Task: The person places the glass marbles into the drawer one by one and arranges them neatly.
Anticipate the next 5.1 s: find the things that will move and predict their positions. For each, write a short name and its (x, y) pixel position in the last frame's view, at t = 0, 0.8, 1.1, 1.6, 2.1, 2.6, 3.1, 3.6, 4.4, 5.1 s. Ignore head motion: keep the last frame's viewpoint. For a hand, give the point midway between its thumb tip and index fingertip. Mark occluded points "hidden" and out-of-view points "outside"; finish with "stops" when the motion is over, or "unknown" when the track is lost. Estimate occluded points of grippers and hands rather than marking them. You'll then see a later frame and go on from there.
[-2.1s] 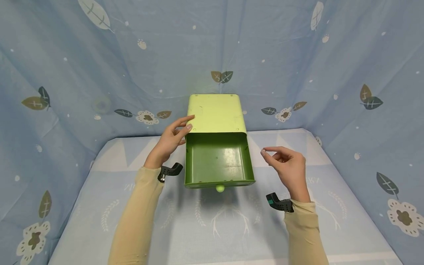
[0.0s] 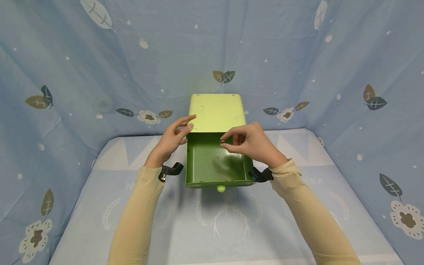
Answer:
small glass marble: (222, 141) (214, 144) (211, 146) (205, 152) (199, 158) (198, 160) (198, 161) hidden hidden hidden
right hand: (220, 145) (212, 147) (209, 148) (204, 155) (197, 160) (196, 161) (196, 162) (197, 160) (201, 150) (216, 151)

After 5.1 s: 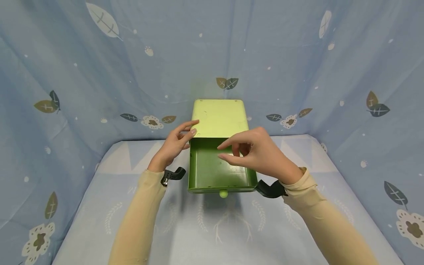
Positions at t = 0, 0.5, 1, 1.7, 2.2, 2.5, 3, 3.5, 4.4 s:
dark green drawer with round knob: (221, 167) (221, 167) (221, 167) (221, 167) (221, 167) (221, 167) (223, 167) (223, 165) (222, 156)
right hand: (218, 156) (235, 159) (244, 172) (229, 195) (223, 199) (222, 198) (221, 198) (222, 195) (221, 175)

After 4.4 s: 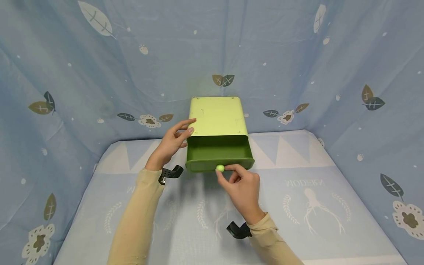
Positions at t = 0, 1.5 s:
dark green drawer with round knob: (219, 153) (218, 142)
right hand: (218, 172) (216, 147)

